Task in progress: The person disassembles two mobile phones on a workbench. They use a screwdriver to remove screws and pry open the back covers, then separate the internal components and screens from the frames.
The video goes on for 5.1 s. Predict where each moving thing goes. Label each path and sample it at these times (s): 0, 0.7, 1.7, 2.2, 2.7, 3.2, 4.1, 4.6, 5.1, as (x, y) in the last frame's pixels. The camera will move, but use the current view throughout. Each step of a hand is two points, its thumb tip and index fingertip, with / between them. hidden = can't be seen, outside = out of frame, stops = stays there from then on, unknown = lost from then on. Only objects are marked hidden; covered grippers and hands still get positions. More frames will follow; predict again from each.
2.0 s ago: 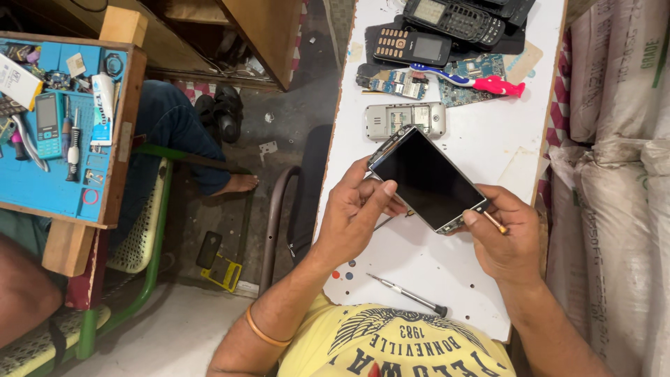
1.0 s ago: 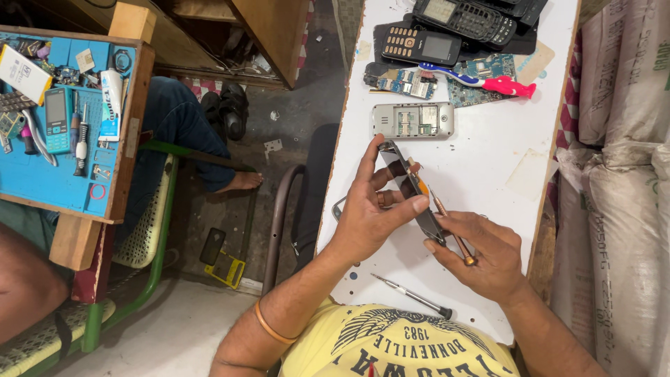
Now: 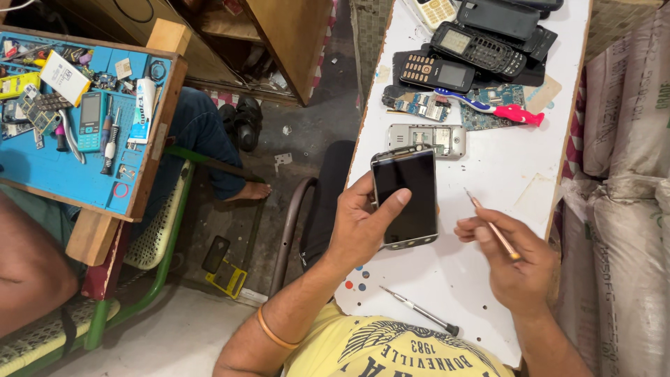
smartphone with black screen: (405, 197) (414, 236) (415, 241) (414, 243) (416, 241) (420, 223) (433, 232) (432, 228) (391, 189)
copper-colored screwdriver: (493, 226) (511, 242) (501, 231) (504, 224) (516, 234) (478, 231) (472, 258) (478, 246) (457, 272)
left hand: (406, 196)/(410, 179) (412, 228)/(420, 220) (415, 238)/(417, 235) (413, 239)/(417, 233) (410, 232)/(418, 230) (415, 233)/(425, 206) (444, 275)/(430, 199) (435, 253)/(428, 192) (370, 183)/(404, 167)
right hand: (478, 236)/(479, 213) (503, 242)/(497, 222) (488, 226)/(480, 218) (500, 224)/(487, 218) (509, 232)/(494, 229) (466, 230)/(464, 217) (451, 254)/(452, 236) (467, 241)/(467, 232) (442, 268)/(438, 249)

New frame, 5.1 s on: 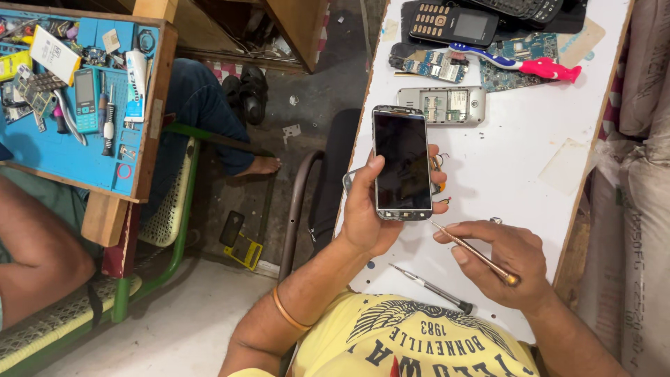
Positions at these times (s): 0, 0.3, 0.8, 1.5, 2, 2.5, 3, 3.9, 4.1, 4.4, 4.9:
smartphone with black screen: (402, 162) (407, 166) (414, 170) (407, 174) (400, 171) (401, 173) (401, 169) (409, 176) (394, 164) (417, 178) (438, 225)
copper-colored screwdriver: (474, 252) (467, 252) (468, 253) (466, 246) (469, 249) (452, 238) (468, 249) (465, 241) (489, 244) (491, 228) (498, 225)
left hand: (378, 157)/(416, 137) (384, 162)/(420, 137) (388, 165)/(429, 142) (376, 162)/(431, 153) (372, 162)/(425, 152) (372, 166)/(432, 162) (369, 161)/(439, 167) (376, 168)/(438, 172) (372, 163)/(427, 151) (432, 197)/(435, 151) (443, 237)/(441, 202)
right hand: (457, 247)/(453, 227) (451, 251)/(446, 230) (448, 248)/(442, 232) (449, 230)/(450, 219) (451, 238)/(447, 225) (440, 228)/(441, 219) (446, 239)/(447, 227) (447, 227)/(447, 220) (462, 227)/(462, 215) (463, 228)/(466, 204) (475, 223)/(470, 209)

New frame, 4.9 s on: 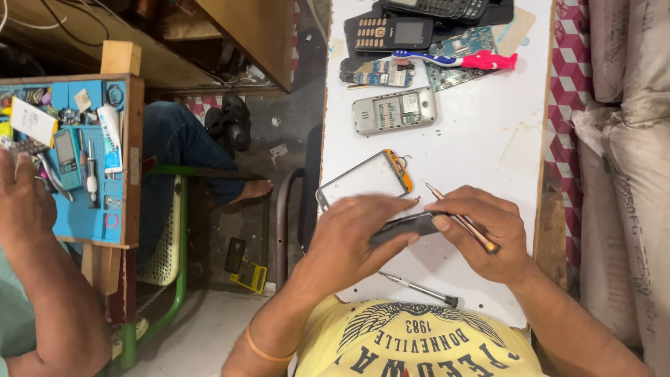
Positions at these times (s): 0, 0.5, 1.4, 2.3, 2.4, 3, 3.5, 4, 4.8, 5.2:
smartphone with black screen: (403, 227) (410, 232) (425, 233) (409, 231) (403, 224) (393, 226) stops
copper-colored screwdriver: (462, 218) (457, 218) (472, 209) (483, 202) (493, 200) (487, 217) (482, 223) (453, 233) (481, 232) (485, 234)
left hand: (407, 239)/(401, 205) (417, 242)/(407, 223) (419, 252)/(426, 228) (411, 242)/(411, 224) (400, 234)/(401, 216) (377, 221)/(383, 209) (373, 217)/(378, 209) (379, 223)/(384, 205) (376, 225)/(379, 207) (376, 227)/(380, 210)
right hand: (439, 219)/(433, 207) (442, 223)/(431, 214) (460, 216)/(447, 210) (460, 213)/(457, 193) (468, 207)/(467, 186) (469, 213)/(457, 203) (457, 216)/(449, 203) (439, 227)/(433, 216) (460, 224)/(452, 211) (462, 222)/(454, 212)

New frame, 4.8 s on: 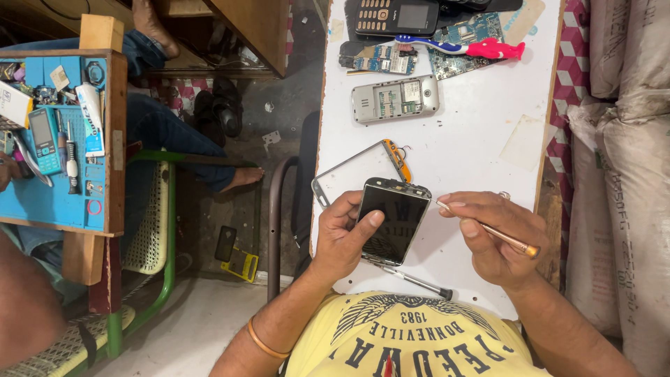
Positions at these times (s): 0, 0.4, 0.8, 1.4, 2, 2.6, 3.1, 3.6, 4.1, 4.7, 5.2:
copper-colored screwdriver: (486, 227) (490, 229) (489, 228) (484, 230) (484, 216) (466, 225) (448, 219) (478, 226) (490, 202) (464, 229) (481, 192)
left hand: (377, 217)/(381, 199) (377, 219)/(382, 202) (377, 219)/(382, 202) (378, 220)/(382, 202) (384, 221)/(388, 203) (386, 218)/(392, 200) (393, 221)/(396, 202) (395, 224)/(396, 201) (399, 230)/(395, 209) (398, 224)/(394, 203) (398, 225)/(395, 201)
right hand: (465, 218)/(456, 205) (467, 216)/(458, 206) (467, 217)/(458, 207) (464, 215)/(455, 207) (461, 208)/(451, 203) (437, 210)/(436, 203) (424, 210)/(423, 203) (452, 213)/(449, 209) (460, 204)/(453, 199) (442, 212)/(441, 206) (453, 198)/(446, 196)

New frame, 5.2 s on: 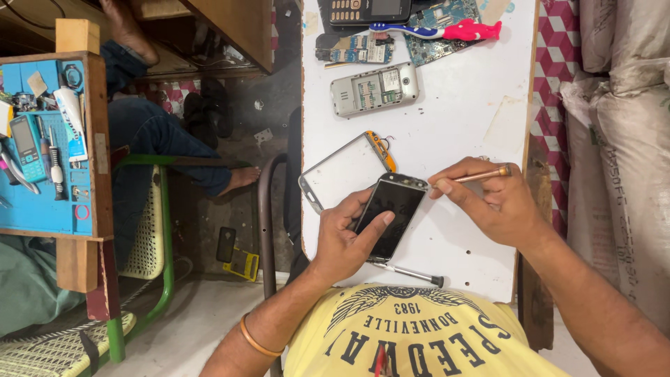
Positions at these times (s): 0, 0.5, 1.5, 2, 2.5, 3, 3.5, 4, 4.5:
smartphone with black screen: (389, 217) (393, 223) (358, 220) (406, 225) (401, 230) (405, 227) (393, 208) stops
copper-colored screwdriver: (469, 178) (479, 181) (482, 215) (480, 214) (479, 211) (498, 209) (471, 221) (472, 231) (458, 233)
clear touchscreen glass with orange flex cable: (347, 172) (347, 172) (347, 172) (347, 172) (352, 155) (354, 140) stops
left hand: (389, 217)/(385, 193) (392, 221)/(390, 203) (348, 213)/(348, 192) (408, 220)/(404, 191) (359, 184)/(354, 156) (422, 252)/(422, 202) (419, 237)/(413, 186) stops
right hand: (442, 186)/(435, 184) (453, 194)/(442, 193) (460, 212)/(454, 199) (458, 208)/(453, 196) (458, 206)/(455, 193) (472, 205)/(469, 188) (471, 245)/(462, 219) (484, 241)/(470, 222) (460, 245)/(457, 229)

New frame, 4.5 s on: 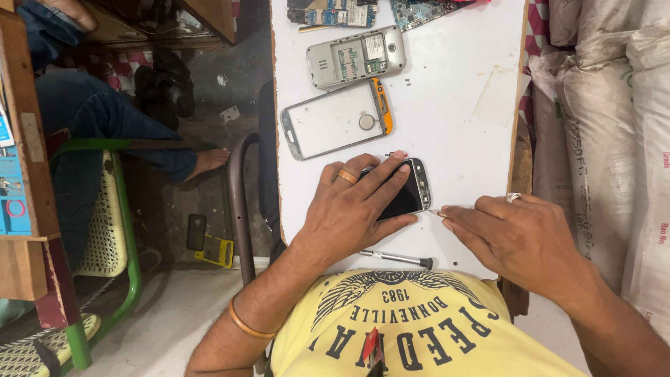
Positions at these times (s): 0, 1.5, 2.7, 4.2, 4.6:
smartphone with black screen: (385, 192) (395, 196) (401, 223) (421, 204) (411, 191)
copper-colored screwdriver: (448, 217) (485, 170) (437, 202) hidden hidden
left hand: (412, 222)/(402, 169) (418, 230)/(407, 165) (338, 205)/(356, 207) (370, 161)/(385, 204) (348, 147)/(392, 171)
right hand: (450, 228)/(446, 213) (481, 191)/(473, 173) (463, 231)/(443, 210) (484, 170)/(453, 168) (468, 149)/(437, 151)

